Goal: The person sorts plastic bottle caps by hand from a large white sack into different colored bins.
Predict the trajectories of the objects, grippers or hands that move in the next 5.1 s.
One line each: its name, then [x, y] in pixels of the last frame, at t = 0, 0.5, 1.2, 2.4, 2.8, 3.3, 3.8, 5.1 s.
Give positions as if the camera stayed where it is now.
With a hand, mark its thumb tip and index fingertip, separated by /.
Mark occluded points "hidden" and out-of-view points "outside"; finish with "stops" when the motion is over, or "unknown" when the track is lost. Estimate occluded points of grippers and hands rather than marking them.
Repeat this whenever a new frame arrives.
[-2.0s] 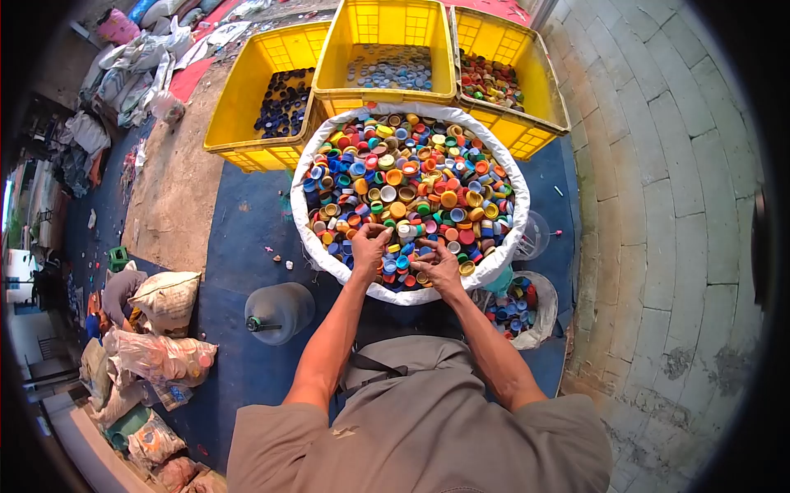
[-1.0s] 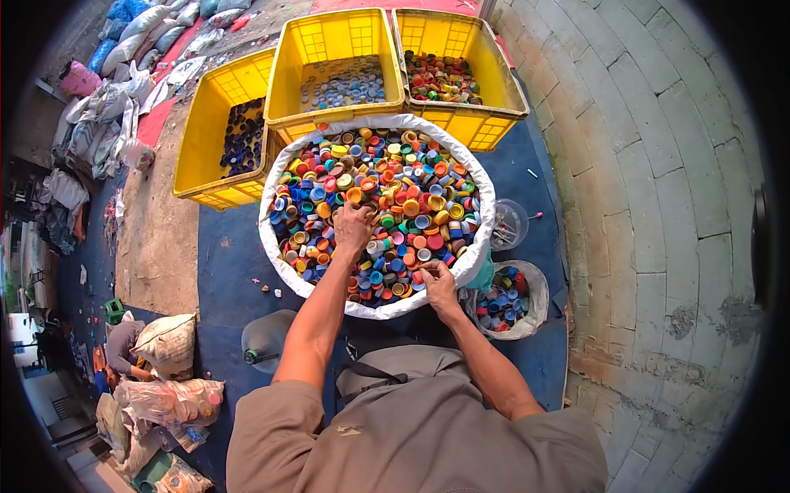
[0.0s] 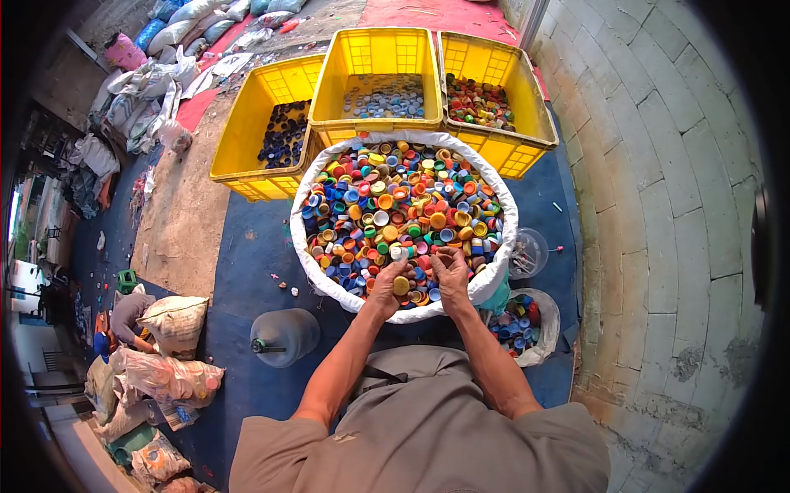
gold bottle caps: [400, 285] [406, 281] [419, 276] hidden hidden hidden hidden hidden
gold bottle caps: [444, 260] [438, 263] [452, 296] hidden hidden hidden hidden hidden
left hand: [402, 256]/[411, 267] [406, 251]/[417, 259] [423, 267]/[428, 260] [360, 232]/[375, 243] [360, 283]/[370, 286] [375, 300]/[368, 295] [382, 306]/[374, 302] [353, 286]/[360, 282]
right hand: [431, 256]/[437, 251] [444, 255]/[447, 252] [462, 280]/[451, 276] [475, 271]/[477, 258] [436, 277]/[437, 266] [399, 294]/[397, 271] [383, 287]/[384, 264] [419, 278]/[425, 275]

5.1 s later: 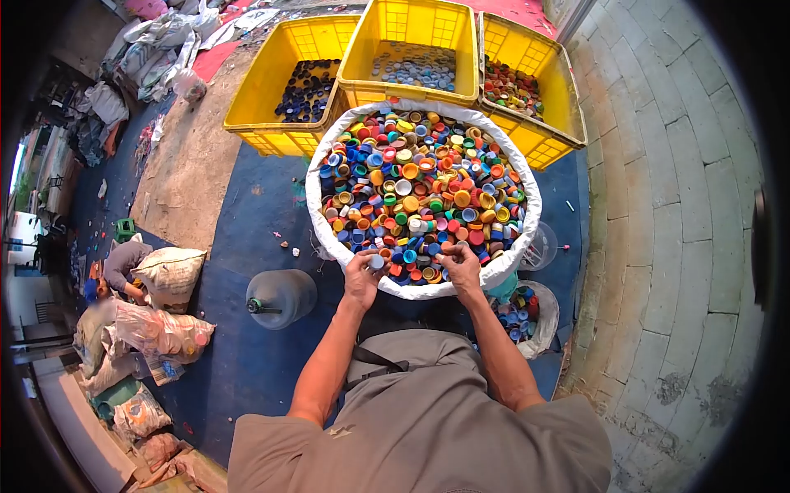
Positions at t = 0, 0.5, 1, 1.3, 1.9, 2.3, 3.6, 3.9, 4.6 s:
light blue bottle caps: [375, 263] [340, 284] [347, 263] [351, 252] [360, 229] [373, 228] hidden hidden hidden
light blue bottle caps: hidden hidden [379, 246] [419, 277] [428, 280] [442, 271] hidden hidden hidden
left hand: [369, 255]/[376, 251] [335, 266]/[339, 269] [356, 248]/[350, 247] [359, 231]/[352, 232] [361, 224]/[354, 225] [357, 217]/[372, 214] [343, 126]/[362, 128] [342, 238]/[342, 238] [324, 252]/[319, 249]
right hand: [438, 255]/[444, 253] [377, 255]/[365, 231] [374, 248]/[381, 225] [416, 250]/[413, 241] [428, 258]/[424, 247] [449, 250]/[439, 239] [485, 178]/[483, 162] [448, 269]/[441, 264] [357, 256]/[362, 232]

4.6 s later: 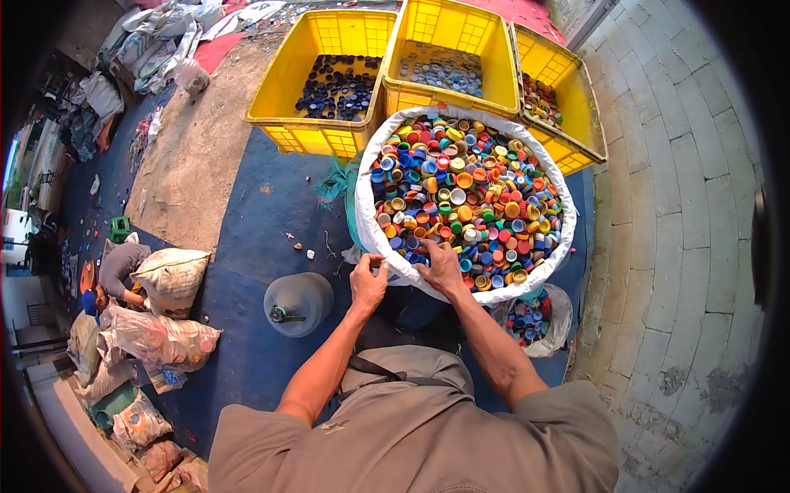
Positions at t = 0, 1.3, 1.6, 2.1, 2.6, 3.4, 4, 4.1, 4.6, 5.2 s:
dark blue bottle caps: hidden hidden hidden hidden hidden [379, 269] [390, 279] [402, 274] [440, 267] [403, 263]
left hand: [388, 263]/[380, 259] [389, 264]/[390, 257] [372, 252]/[362, 245] [409, 251]/[398, 230] [413, 251]/[402, 224] [371, 254]/[373, 255] [391, 251]/[395, 254] [407, 245]/[411, 248] [447, 241]/[453, 242] [394, 243]/[406, 243]
right hand: [419, 267]/[425, 242] [434, 273]/[440, 263] [427, 253]/[438, 238] [440, 237]/[450, 222] [495, 265]/[484, 256] [420, 249]/[428, 243] [412, 246]/[422, 240] [417, 254]/[426, 248] [462, 256]/[463, 257] [500, 257]/[506, 244]

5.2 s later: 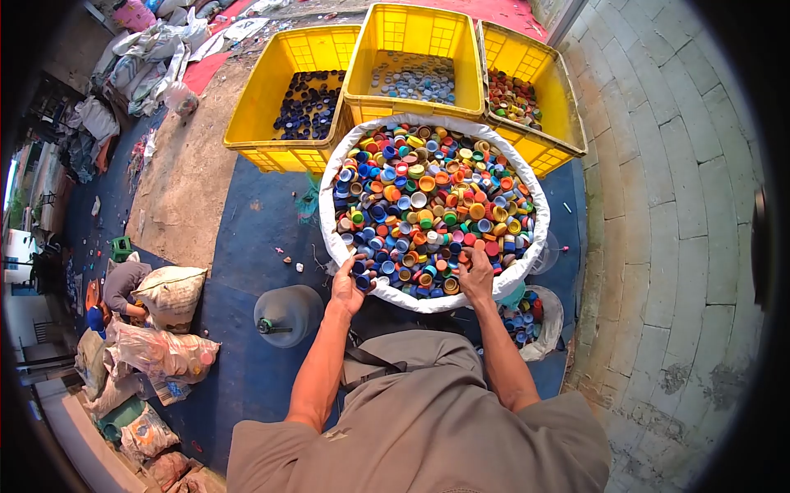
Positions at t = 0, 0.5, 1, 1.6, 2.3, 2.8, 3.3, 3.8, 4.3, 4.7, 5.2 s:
dark blue bottle caps: [360, 275] [371, 285] [406, 277] [359, 219] hidden hidden hidden hidden hidden hidden hidden
dark blue bottle caps: [464, 259] [457, 249] [473, 267] [405, 225] hidden hidden hidden hidden hidden hidden hidden
pale blue bottle caps: hidden hidden hidden hidden hidden hidden hidden [362, 264] [355, 295] [368, 289] hidden
pale blue bottle caps: hidden hidden hidden hidden hidden hidden hidden [437, 271] [444, 276] [450, 280] [459, 286]
left hand: [350, 256]/[362, 255] [361, 264]/[372, 263] [398, 256]/[411, 258] [339, 202]/[359, 200] [347, 257]/[345, 256] [382, 256]/[365, 243] [382, 248]/[368, 236] [359, 253]/[362, 252] [345, 274]/[352, 283] [369, 265]/[369, 272] [407, 246]/[390, 236]
right hand: [462, 263]/[466, 250] [458, 259]/[461, 231] [482, 259]/[469, 246] [413, 222]/[406, 217] [441, 269]/[439, 254] [451, 270]/[451, 268] [449, 281]/[450, 278] [425, 275]/[433, 265] [402, 250]/[410, 235] [414, 248]/[418, 237] [468, 285]/[460, 273]

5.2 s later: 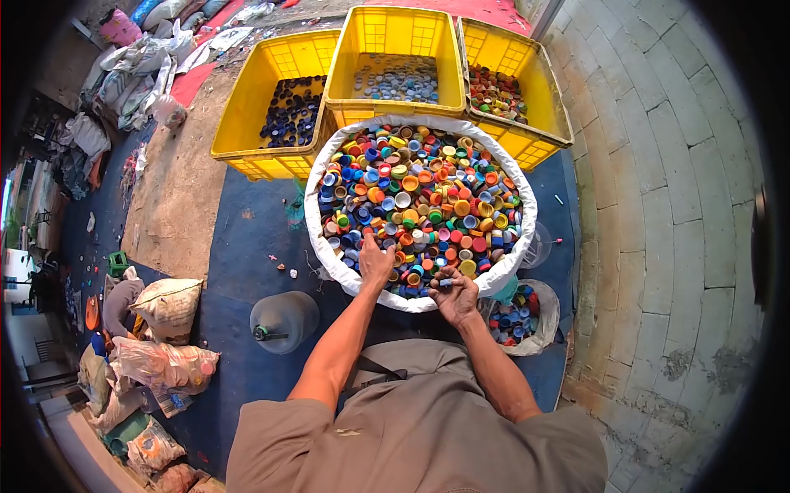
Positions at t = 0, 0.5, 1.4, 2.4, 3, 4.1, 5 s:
pale blue bottle caps: hidden hidden [353, 290] [385, 284] [387, 281] hidden hidden
pale blue bottle caps: [446, 283] [442, 293] hidden [406, 255] [406, 263] [421, 244] [418, 251]
left hand: [393, 246]/[375, 237] [394, 241]/[379, 237] [345, 273]/[357, 267] [383, 261]/[392, 268] [386, 258]/[393, 264] [399, 265]/[404, 258] [390, 257]/[404, 274]
right hand: [455, 282]/[446, 270] [448, 279]/[444, 277] [389, 233]/[395, 220] [392, 284]/[398, 262] [395, 284]/[406, 276] [404, 274]/[413, 259] [399, 282]/[404, 263]

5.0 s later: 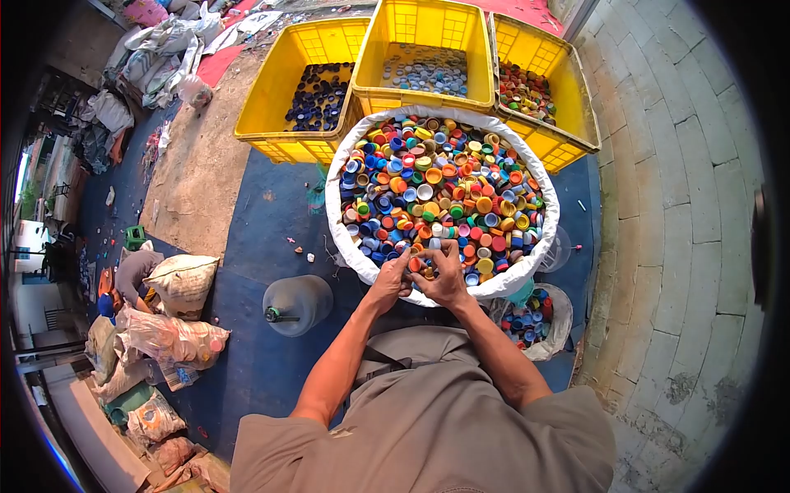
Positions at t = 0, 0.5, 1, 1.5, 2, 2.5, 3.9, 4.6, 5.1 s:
left hand: [407, 249]/[420, 267] [409, 252]/[420, 262] [405, 249]/[419, 261] [412, 258]/[419, 265] [403, 250]/[410, 253] [397, 250]/[412, 244] [375, 181]/[387, 187] [376, 246]/[373, 248] [380, 231]/[363, 217]
right hand: [415, 275]/[421, 256] [414, 275]/[421, 264] [412, 277]/[419, 258] [416, 274]/[424, 257] [417, 272]/[432, 272] [434, 260]/[452, 263] [481, 216]/[476, 202] [454, 256]/[451, 258] [445, 273]/[450, 262]

